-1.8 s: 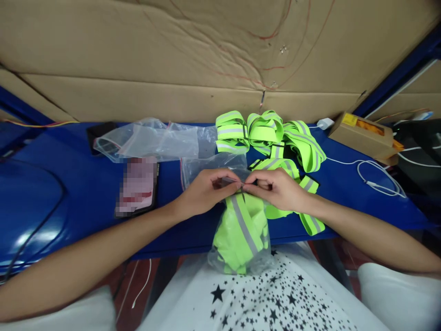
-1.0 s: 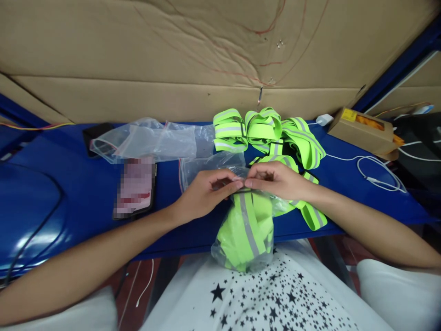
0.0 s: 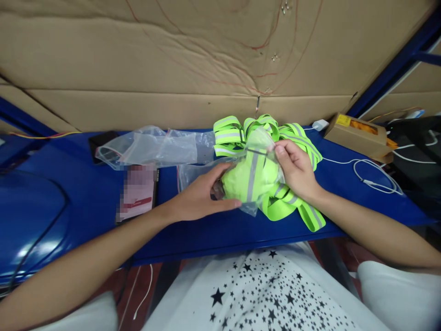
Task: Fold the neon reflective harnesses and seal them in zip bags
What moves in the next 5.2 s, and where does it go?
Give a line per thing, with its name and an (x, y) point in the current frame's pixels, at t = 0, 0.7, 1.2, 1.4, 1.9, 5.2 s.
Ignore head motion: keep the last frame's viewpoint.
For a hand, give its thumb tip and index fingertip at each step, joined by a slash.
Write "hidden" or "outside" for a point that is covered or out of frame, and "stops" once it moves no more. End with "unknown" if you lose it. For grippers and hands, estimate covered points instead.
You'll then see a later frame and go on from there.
zip bag with folded neon harness: (252, 177) (191, 126) (153, 131) (139, 133) (130, 143) (130, 143)
neon reflective harness with black buckle: (228, 136) (228, 136) (228, 136) (228, 136) (227, 135) (269, 170)
empty clear zip bag with red seal: (196, 175) (196, 175) (196, 175) (196, 175) (206, 188) (201, 176)
left hand: (239, 197)/(238, 167) (181, 122)/(167, 116) unknown
right hand: (274, 149)/(268, 154) (261, 178)/(250, 177) (258, 181)/(249, 180) (258, 181)/(248, 181) (239, 153)/(230, 136) unknown

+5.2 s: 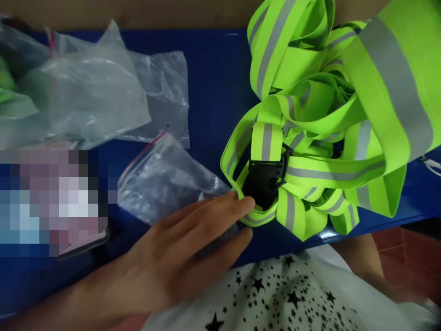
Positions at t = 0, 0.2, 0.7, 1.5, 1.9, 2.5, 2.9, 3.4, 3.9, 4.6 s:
neon reflective harness with black buckle: (303, 165) (303, 165) (303, 165) (303, 165) (299, 157) (349, 155) hidden hidden hidden (299, 125)
empty clear zip bag with red seal: (172, 188) (172, 188) (172, 188) (176, 186) (205, 165) (213, 192) hidden hidden hidden hidden
left hand: (229, 249)/(260, 215) (233, 247)/(261, 201) (209, 234)/(250, 236) (223, 243)/(223, 212) (244, 227)/(249, 210) (242, 218)/(256, 203) (241, 219)/(272, 201) unknown

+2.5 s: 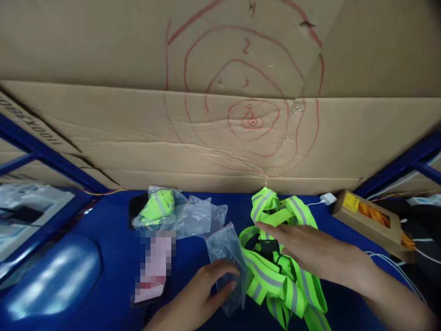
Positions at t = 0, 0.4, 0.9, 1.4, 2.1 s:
neon reflective harness with black buckle: (270, 257) (273, 243) (272, 251) (259, 256) (256, 245)
empty clear zip bag with red seal: (227, 264) (220, 258) (222, 304) stops
left hand: (235, 280)/(242, 277) (234, 273)/(244, 271) (255, 239)/(250, 210) (243, 240)/(244, 230) (238, 235)/(237, 224)
right hand: (289, 244)/(256, 222) (286, 228)/(274, 220) (282, 258)/(278, 245) (252, 259)/(240, 225) (255, 238)/(238, 215)

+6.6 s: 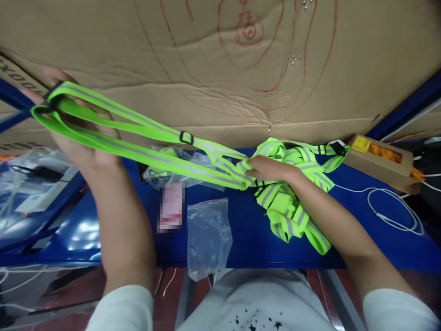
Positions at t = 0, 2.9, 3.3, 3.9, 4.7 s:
neon reflective harness with black buckle: (224, 165) (245, 141) (245, 164) (238, 169) (255, 169)
right hand: (246, 173)/(248, 174) outside (428, 56)/(425, 46) (262, 149)/(239, 140) (287, 140)/(262, 103)

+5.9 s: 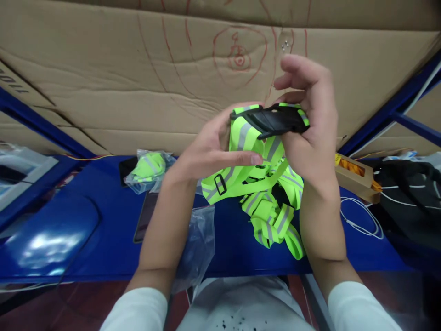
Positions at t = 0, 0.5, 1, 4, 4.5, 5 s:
neon reflective harness with black buckle: (249, 152) (246, 149) (241, 141) hidden (240, 136) (239, 139)
left hand: (276, 159)/(270, 110) (256, 145)/(261, 129) (251, 120)/(239, 127) unknown
right hand: (287, 133)/(278, 62) (282, 157)/(253, 101) (269, 123)/(244, 81) unknown

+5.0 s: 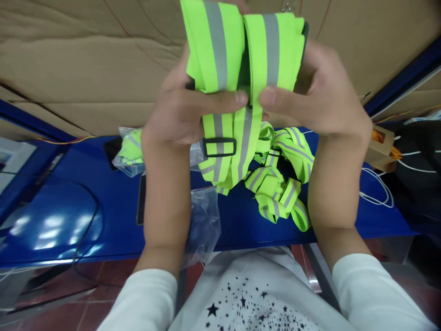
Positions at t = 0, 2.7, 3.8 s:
neon reflective harness with black buckle: (236, 92) (245, 93) (259, 83)
right hand: (253, 105)/(247, 66) (259, 93)/(225, 62) (267, 90)/(258, 22)

